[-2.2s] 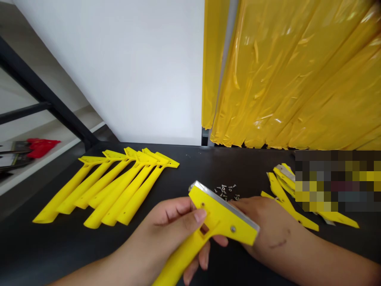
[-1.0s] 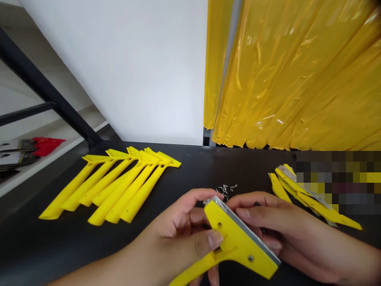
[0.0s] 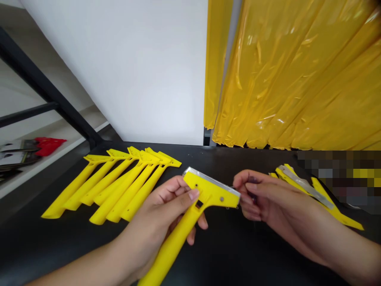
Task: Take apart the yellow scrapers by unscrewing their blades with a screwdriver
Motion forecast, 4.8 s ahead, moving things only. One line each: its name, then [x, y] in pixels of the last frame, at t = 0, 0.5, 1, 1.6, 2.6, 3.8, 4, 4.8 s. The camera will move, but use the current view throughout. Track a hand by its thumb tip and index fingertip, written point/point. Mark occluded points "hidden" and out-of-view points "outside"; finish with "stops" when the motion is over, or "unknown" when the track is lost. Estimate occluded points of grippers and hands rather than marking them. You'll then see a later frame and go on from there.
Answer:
yellow scraper with blade: [185, 226] [181, 216] [183, 219] [182, 220] [181, 221] [185, 223] [185, 223] [196, 248]
red-handled screwdriver: [252, 181] [264, 220] [256, 195] [262, 194] [264, 197] [247, 207] [247, 207] [274, 212]
small silver screw: hidden hidden hidden hidden hidden [224, 224] [223, 224] [216, 217]
left hand: [201, 188]/[199, 199] [193, 180]/[189, 187] [196, 181]/[192, 191] [195, 181]/[191, 189] [194, 182]/[193, 190] [197, 186]/[197, 194] [197, 186]/[196, 193] [216, 216]/[217, 223]
right hand: [242, 182]/[235, 191] [242, 225]/[244, 234] [240, 195]/[243, 200] [244, 194]/[247, 200] [249, 194]/[250, 204] [240, 197]/[245, 211] [243, 200]/[246, 211] [274, 212]/[272, 206]

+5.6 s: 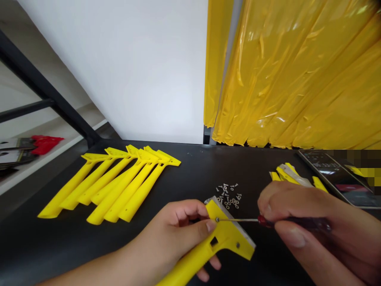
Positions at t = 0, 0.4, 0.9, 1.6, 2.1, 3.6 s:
yellow scraper with blade: [201, 253] [192, 242] [182, 236] [180, 231] [179, 231] [166, 237]
red-handled screwdriver: [271, 222] [247, 225] [248, 228] [241, 215] [238, 211] [237, 209]
small silver screw: [217, 219] [207, 203] [198, 193] [193, 188] [193, 187] [189, 184]
left hand: [222, 221]/[218, 229] [215, 206]/[208, 214] [200, 196]/[191, 202] [197, 192]/[190, 200] [196, 189]/[191, 197] [190, 191]/[190, 199]
right hand: [269, 232]/[267, 231] [262, 247]/[248, 236] [264, 231]/[255, 241] [251, 220]/[244, 217] [245, 217]/[250, 222] [237, 194]/[237, 230]

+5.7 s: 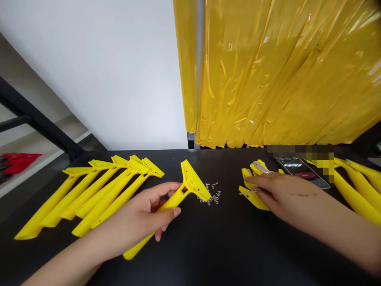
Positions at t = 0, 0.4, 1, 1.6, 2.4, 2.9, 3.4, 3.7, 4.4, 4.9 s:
red-handled screwdriver: hidden [272, 171] hidden hidden [252, 185] [253, 201] [254, 218] [247, 214] [230, 211] [225, 219]
yellow scraper handle: [167, 211] [174, 213] [179, 249] [207, 248] [185, 248] [183, 253] [183, 253] [183, 254] [185, 255] [184, 274]
metal scraper blade: hidden hidden [240, 215] [228, 219] [216, 222] [217, 223] [217, 224] [217, 224] [215, 224] [224, 222]
yellow blade cover plate: [255, 199] [255, 199] [255, 199] [255, 199] [255, 199] [252, 206] [249, 213] [244, 216] [219, 223] [213, 229]
left hand: [184, 206]/[181, 186] [191, 202]/[192, 208] [208, 219]/[210, 228] [235, 214]/[228, 223] [216, 208]/[216, 223] [215, 208]/[215, 224] [214, 209]/[216, 225] [213, 209]/[215, 227] [215, 212]/[219, 227] [225, 234]/[229, 231]
right hand: [259, 188]/[246, 184] [269, 171]/[273, 170] [228, 201]/[245, 215] [218, 211]/[235, 220] [249, 195]/[252, 190] unknown

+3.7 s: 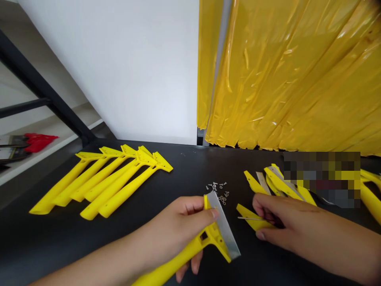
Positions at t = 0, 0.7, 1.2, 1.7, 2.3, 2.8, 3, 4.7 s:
red-handled screwdriver: [255, 218] [240, 214] [233, 222] [251, 231] [254, 202] [248, 203] [246, 204] hidden
yellow scraper handle: [188, 253] [190, 254] [188, 275] [207, 224] [191, 217] [192, 243] [191, 245] [193, 244]
metal scraper blade: [224, 225] [221, 225] [232, 225] [227, 208] [221, 189] [217, 191] [215, 193] [213, 191]
yellow blade cover plate: [256, 222] [234, 227] [226, 232] [220, 215] [227, 199] [224, 201] [222, 204] [220, 202]
left hand: [221, 209]/[222, 228] [223, 212]/[226, 228] [233, 238]/[237, 235] [216, 232]/[227, 237] [210, 211]/[195, 170] [220, 202]/[213, 227] [220, 203]/[208, 229] [217, 199]/[208, 229]
right hand: [257, 229]/[265, 225] [229, 223]/[233, 237] [221, 226]/[237, 235] [233, 238]/[243, 245] [234, 210]/[246, 226] [232, 211]/[241, 224] [235, 211]/[241, 227] unknown

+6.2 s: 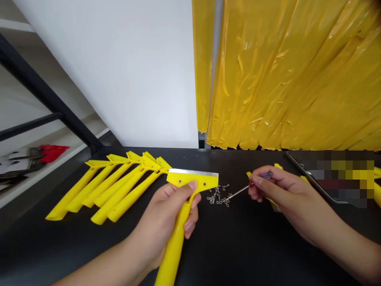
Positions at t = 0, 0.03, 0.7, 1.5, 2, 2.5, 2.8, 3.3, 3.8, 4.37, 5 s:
red-handled screwdriver: [250, 185] [250, 185] [246, 185] [251, 186] [251, 193] [250, 217] [252, 219] [251, 217] [256, 215] [272, 197] [271, 198]
yellow scraper handle: [179, 228] [179, 228] [180, 230] [180, 231] [179, 231] [180, 233] [180, 233] [180, 236] [180, 238] [193, 243] [193, 244]
metal scraper blade: [193, 172] [194, 173] [196, 175] [196, 174] [195, 174] [197, 176] [197, 176] [200, 178] [201, 180] [216, 197] [216, 197]
yellow blade cover plate: [192, 181] [192, 181] [194, 183] [194, 183] [194, 182] [196, 184] [196, 184] [199, 186] [200, 188] [213, 206] [213, 205]
small silver screw: hidden hidden hidden hidden hidden [221, 229] [222, 230] [222, 231] [225, 229] [225, 215] [224, 215]
left hand: [199, 182]/[196, 207] [199, 182]/[196, 207] [199, 183]/[199, 210] [200, 183]/[198, 209] [200, 183]/[197, 207] [200, 183]/[198, 209] [199, 183]/[198, 209] [202, 186]/[199, 213] [204, 189]/[202, 216] [215, 207]/[209, 236] [216, 206]/[210, 235]
right hand: [253, 175]/[249, 182] [252, 176]/[248, 182] [247, 179]/[246, 182] [255, 180]/[251, 183] [253, 190]/[251, 190] [249, 211]/[249, 218] [251, 214]/[252, 221] [248, 214]/[249, 220] [254, 210]/[255, 214] [276, 190]/[271, 189] [276, 192]/[272, 194]

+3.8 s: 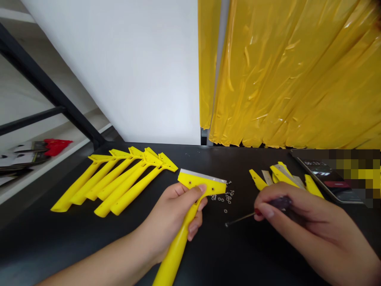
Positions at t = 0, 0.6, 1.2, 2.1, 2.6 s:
red-handled screwdriver: [259, 212] [276, 195] [276, 196] [278, 231] [280, 251]
yellow scraper handle: [182, 233] [195, 238] [194, 238] [195, 238] [194, 242]
metal scraper blade: [203, 176] [218, 193] stops
yellow blade cover plate: [202, 184] [215, 202] stops
small silver screw: [227, 225] [227, 211] stops
left hand: [206, 185]/[204, 212] [217, 203]/[211, 232] [218, 202]/[212, 230] [218, 200]/[212, 227] [223, 206]/[211, 232]
right hand: [257, 207]/[258, 211] [281, 187]/[275, 187] [280, 189]/[276, 191] unknown

